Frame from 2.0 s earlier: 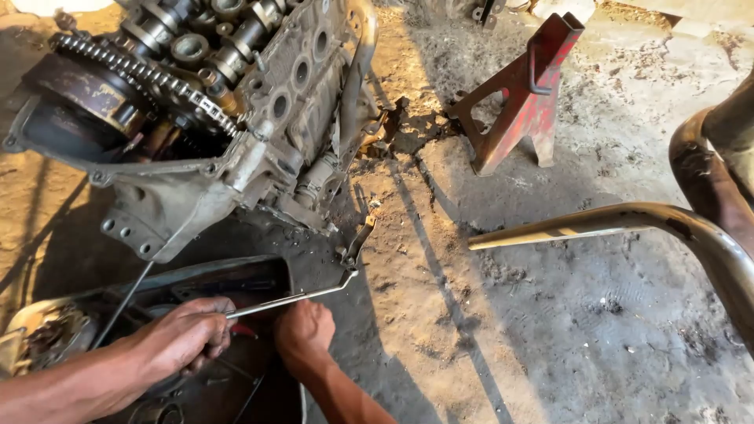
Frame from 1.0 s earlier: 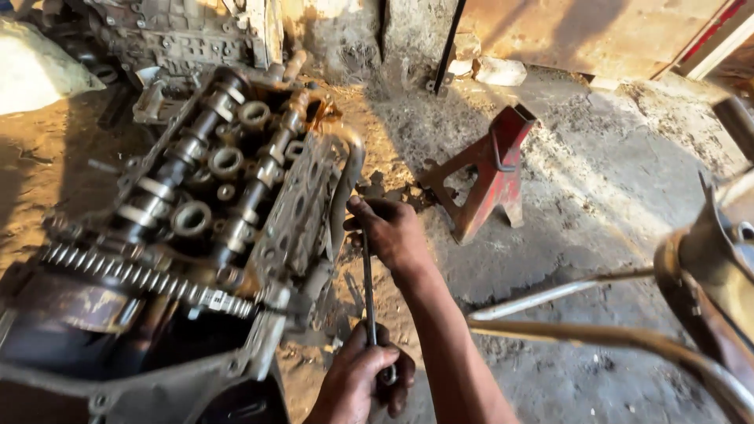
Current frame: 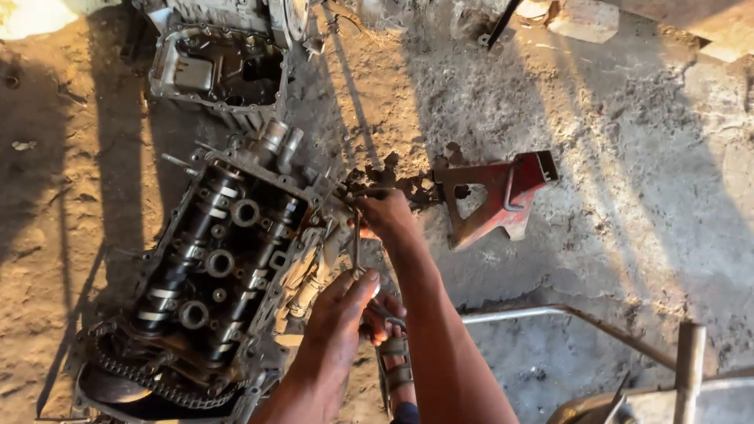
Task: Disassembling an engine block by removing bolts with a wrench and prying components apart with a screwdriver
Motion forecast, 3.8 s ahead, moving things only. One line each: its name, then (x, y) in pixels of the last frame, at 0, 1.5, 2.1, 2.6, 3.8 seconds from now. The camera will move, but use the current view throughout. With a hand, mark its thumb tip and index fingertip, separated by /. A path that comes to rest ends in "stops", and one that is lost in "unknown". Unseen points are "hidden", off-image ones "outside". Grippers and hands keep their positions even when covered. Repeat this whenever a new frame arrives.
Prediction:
silver offset ring wrench: (357, 259) hidden (369, 155) (370, 151) (312, 178)
left hand: (374, 272)/(390, 285) (398, 129)/(373, 105) (372, 161)/(366, 152) (368, 158)/(361, 158) (362, 194)/(347, 174)
right hand: (352, 200)/(352, 205) (344, 135)/(337, 151) (390, 72)/(374, 99) (375, 52)/(388, 55) (282, 85)/(279, 138)

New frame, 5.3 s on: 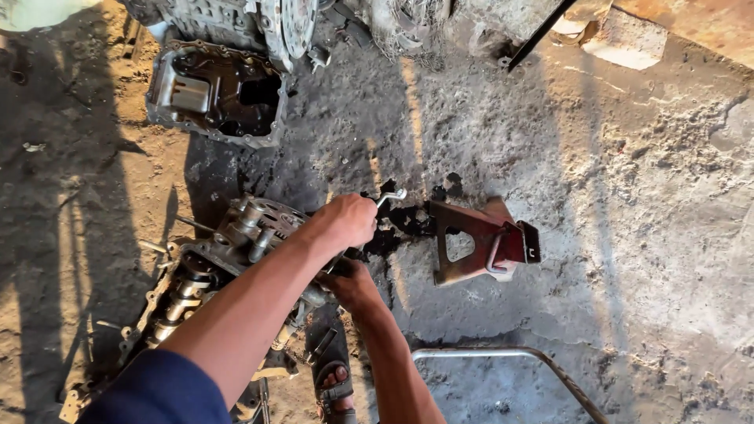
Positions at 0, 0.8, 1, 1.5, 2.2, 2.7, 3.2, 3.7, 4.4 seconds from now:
silver offset ring wrench: (359, 224) (315, 336) (317, 339) (358, 229) (356, 237) (320, 326) (365, 231) (333, 315) (305, 373)
left hand: (367, 224)/(358, 235) (319, 324)/(327, 316) (321, 334)/(320, 316) (382, 204)/(381, 204) (374, 246)/(363, 254) (322, 333)/(329, 315) (382, 226)/(380, 222) (335, 297)/(331, 297) (327, 345)/(332, 323)
right hand: (310, 277)/(316, 272) (307, 296)/(307, 276) (326, 300)/(319, 272) (317, 265)/(317, 277) (318, 296)/(317, 287) (319, 302)/(324, 280) (323, 267)/(324, 278) (307, 298)/(319, 279) (317, 272)/(312, 277)

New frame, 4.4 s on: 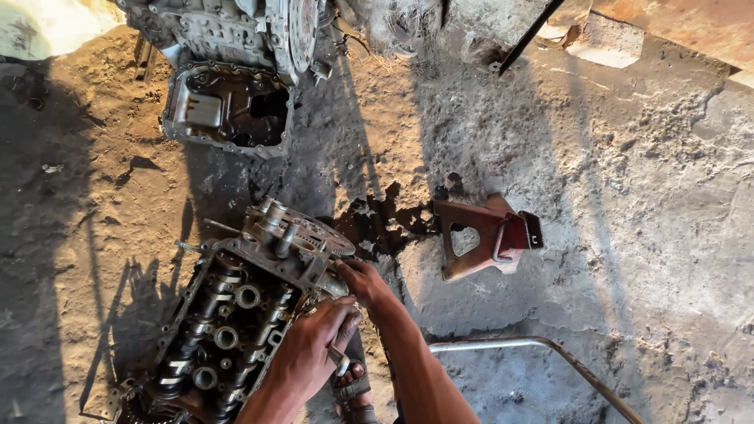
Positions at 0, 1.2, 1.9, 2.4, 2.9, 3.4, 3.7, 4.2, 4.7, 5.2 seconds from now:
silver offset ring wrench: (333, 351) (299, 329) (299, 309) (302, 313) (302, 321) (301, 316) stops
left hand: (351, 325)/(355, 304) (332, 315)/(334, 309) (329, 290)/(330, 300) (330, 294)/(328, 303) stops
right hand: (337, 261)/(330, 269) (332, 270)/(336, 266) (327, 263)/(324, 269) (334, 273)/(333, 274) (330, 274)/(337, 266) (331, 275)/(330, 276) (331, 277)/(330, 276) (329, 281)/(330, 278) (326, 267)/(322, 273) (328, 273)/(330, 273)

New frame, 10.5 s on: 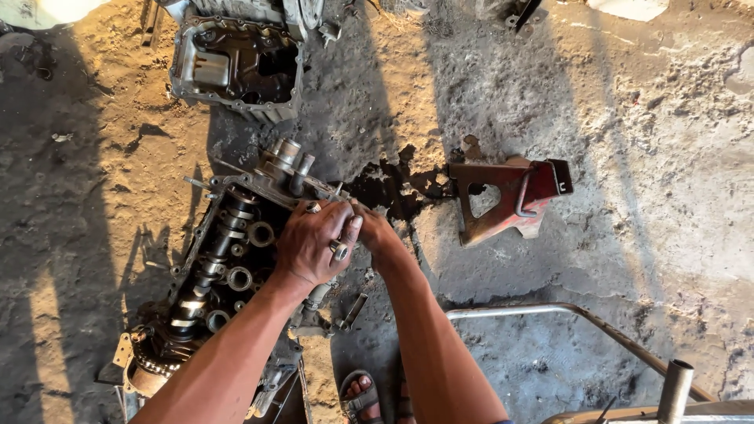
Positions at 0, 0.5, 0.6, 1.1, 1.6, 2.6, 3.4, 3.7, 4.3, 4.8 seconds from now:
right hand: (349, 211)/(350, 209) (354, 206)/(353, 208) (355, 211)/(351, 219) (354, 215)/(353, 212) (346, 221)/(345, 216) (358, 197)/(351, 217) (342, 198)/(340, 209) (339, 202)/(336, 212) (348, 210)/(342, 222) (353, 226)/(350, 205)

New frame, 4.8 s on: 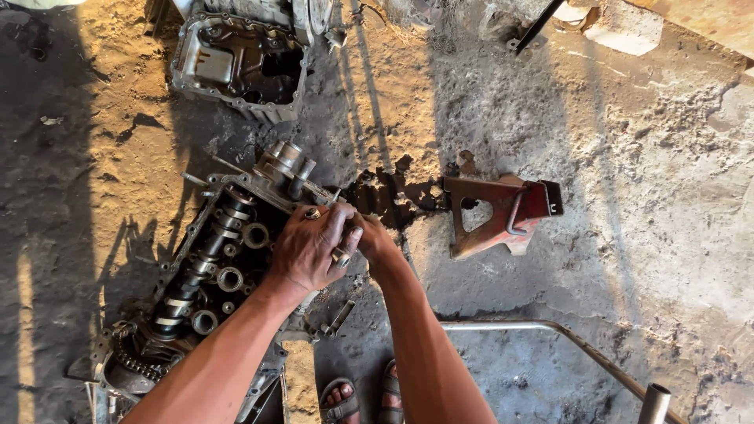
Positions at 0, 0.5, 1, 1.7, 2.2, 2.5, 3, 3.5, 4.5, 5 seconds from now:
silver offset ring wrench: (330, 241) (328, 243) (327, 268) (327, 268) (327, 268) (325, 271) (326, 259) (296, 238) stops
left hand: (353, 239)/(355, 224) (354, 241)/(345, 246) (339, 283)/(338, 264) (329, 288)/(330, 268) (331, 283)/(332, 262) (353, 280)/(348, 258) (345, 266)/(356, 224) (314, 231)/(307, 195) (313, 229)/(305, 194) (320, 240)/(305, 184)
right hand: (346, 235)/(345, 214) (352, 237)/(338, 220) (349, 210)/(350, 211) (336, 212)/(345, 207) (340, 213)/(343, 213) (348, 244)/(347, 227) (364, 243)/(351, 238) (338, 251)/(350, 247) (336, 251)/(355, 245) (339, 244)/(353, 244)

